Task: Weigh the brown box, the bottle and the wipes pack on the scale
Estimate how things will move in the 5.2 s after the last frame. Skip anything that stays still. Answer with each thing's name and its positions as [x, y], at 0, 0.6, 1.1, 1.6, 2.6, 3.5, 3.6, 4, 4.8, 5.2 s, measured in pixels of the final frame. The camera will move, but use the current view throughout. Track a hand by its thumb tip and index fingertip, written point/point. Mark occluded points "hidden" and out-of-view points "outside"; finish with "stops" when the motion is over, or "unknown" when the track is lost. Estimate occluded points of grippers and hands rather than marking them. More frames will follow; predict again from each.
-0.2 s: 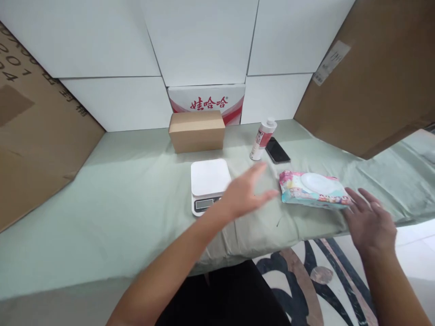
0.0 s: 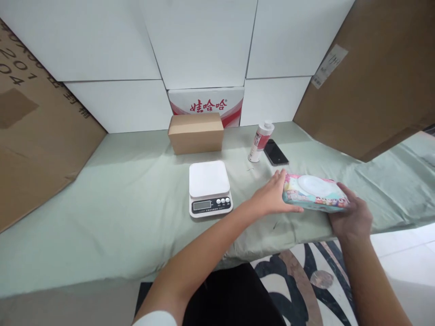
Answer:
white bottle with red label: [260, 142] [260, 142] [260, 142] [260, 142] [260, 142] [260, 142] [260, 142] [260, 142] [255, 138] [210, 157]
colorful wet wipes pack: [315, 192] [231, 165] [208, 169] [208, 169] [207, 169] [270, 172] [289, 174] [311, 186] stops
left hand: [308, 216]/[284, 168] [221, 188]/[210, 149] [195, 187]/[188, 154] [181, 184]/[179, 153] [192, 188]/[182, 154] [258, 195]/[241, 152] [282, 196]/[263, 152] [305, 197]/[285, 159] [135, 157]/[160, 151] [136, 157]/[161, 152]
right hand: [349, 192]/[338, 184] [255, 160]/[254, 146] [228, 163]/[229, 148] [262, 153]/[256, 145] [224, 168]/[227, 151] [306, 169]/[290, 153] [328, 172]/[309, 157] [338, 177]/[332, 173] [247, 148]/[255, 146] [201, 175]/[206, 166]

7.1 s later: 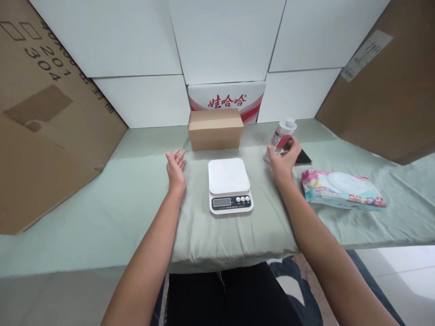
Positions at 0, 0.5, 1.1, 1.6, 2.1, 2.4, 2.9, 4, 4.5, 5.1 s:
small brown cardboard box: [215, 129] [215, 129] [222, 130] [234, 157] [234, 161] [233, 159] [218, 125] [217, 128] stops
colorful wet wipes pack: [342, 188] [342, 188] [342, 188] [342, 188] [342, 188] [342, 188] [342, 188] [342, 188] [342, 189] [246, 166]
left hand: [162, 152]/[180, 149] [167, 151]/[180, 146] [186, 147]/[189, 136] [184, 198]/[190, 177] [176, 202]/[182, 180] [184, 197]/[189, 178] [182, 132]/[191, 130] [292, 184]/[280, 163] [327, 208]/[311, 162] [229, 188]/[216, 146]
right hand: [269, 149]/[287, 137] [250, 152]/[259, 137] [245, 141]/[258, 118] [256, 187]/[280, 159] [262, 187]/[281, 164] [263, 186]/[278, 160] [242, 131]/[247, 117] [389, 205]/[387, 194] [372, 189]/[360, 178] [276, 153]/[267, 148]

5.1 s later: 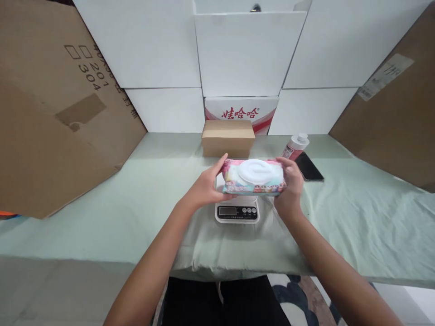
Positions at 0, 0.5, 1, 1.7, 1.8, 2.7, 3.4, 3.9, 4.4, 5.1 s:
small brown cardboard box: [228, 138] [228, 138] [228, 138] [228, 138] [228, 138] [228, 138] [228, 138] [228, 138] [228, 142] [244, 165]
colorful wet wipes pack: [254, 177] [239, 176] [241, 177] [240, 177] [239, 177] [346, 211] stops
left hand: [236, 198]/[226, 155] [227, 196]/[215, 160] [221, 196]/[212, 156] [226, 195]/[215, 160] [227, 195]/[215, 160] [342, 231]/[321, 181] [198, 151]/[191, 143] [204, 151]/[198, 148] [197, 149]/[201, 146] [196, 196]/[199, 175]
right hand: [285, 167]/[276, 161] [266, 168]/[261, 163] [271, 168]/[266, 161] [253, 185]/[257, 160] [252, 187]/[256, 160] [378, 212]/[366, 199] [279, 161]/[278, 153] [249, 150]/[255, 143] [247, 152]/[254, 139] [265, 190]/[281, 162]

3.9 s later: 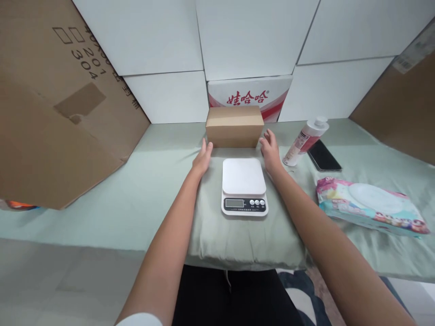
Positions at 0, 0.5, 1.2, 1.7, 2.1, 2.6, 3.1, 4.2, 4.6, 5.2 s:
small brown cardboard box: [235, 126] [235, 131] [255, 156] [255, 159] [255, 158] [244, 125] [236, 128] stops
white bottle with red label: [304, 142] [304, 142] [304, 142] [304, 142] [304, 142] [304, 142] [304, 142] [302, 139] [255, 144] [247, 153]
left hand: [210, 141]/[203, 139] [202, 140]/[207, 136] [202, 189]/[206, 167] [206, 191]/[209, 169] [200, 191]/[202, 166] [210, 129]/[215, 129] [208, 136]/[204, 134] [199, 138]/[200, 132] [197, 138]/[199, 132] [195, 137]/[198, 132]
right hand: [258, 139]/[265, 131] [256, 141]/[264, 126] [277, 182]/[296, 150] [278, 182]/[291, 153] [285, 181]/[294, 152] [275, 125]/[273, 111] [257, 136]/[263, 121] [286, 148]/[295, 142] [245, 162]/[247, 153] [268, 156]/[271, 131]

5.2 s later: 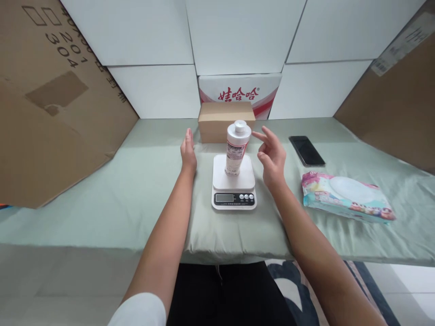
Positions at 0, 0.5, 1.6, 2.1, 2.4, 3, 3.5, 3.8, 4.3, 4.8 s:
white bottle with red label: [237, 148] [237, 146] [288, 132] stops
colorful wet wipes pack: [347, 197] [347, 197] [347, 197] [347, 197] [353, 196] [317, 174] [233, 161] stops
left hand: [186, 132]/[189, 127] [185, 133]/[190, 127] [184, 133]/[188, 126] [208, 142]/[200, 117] [338, 219]/[317, 167] [297, 199]/[292, 146] [222, 180]/[214, 147] [223, 179]/[214, 147] [218, 180]/[208, 141] [222, 181]/[210, 144]
right hand: [256, 150]/[259, 126] [230, 162]/[234, 151] [274, 143]/[287, 133] [286, 147]/[314, 130] unknown

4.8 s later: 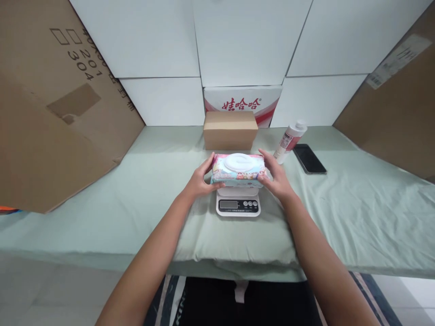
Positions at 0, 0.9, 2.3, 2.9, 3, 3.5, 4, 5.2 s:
small brown cardboard box: [230, 130] [230, 130] [230, 130] [231, 129] [233, 129] [249, 157] [246, 160] [240, 133]
colorful wet wipes pack: [239, 169] [351, 193] [347, 194] stops
left hand: [226, 188]/[214, 152] [349, 210]/[315, 157] [202, 160]/[207, 160] [199, 133]/[206, 129] [200, 132]/[208, 129] [203, 184]/[209, 166] [202, 189]/[203, 170] [180, 150]/[200, 139]
right hand: [255, 177]/[258, 150] [384, 193]/[373, 181] [270, 184]/[267, 179] [254, 130]/[253, 124] [257, 133]/[258, 124] [273, 180]/[291, 154] [275, 180]/[285, 158] [276, 159]/[286, 132]

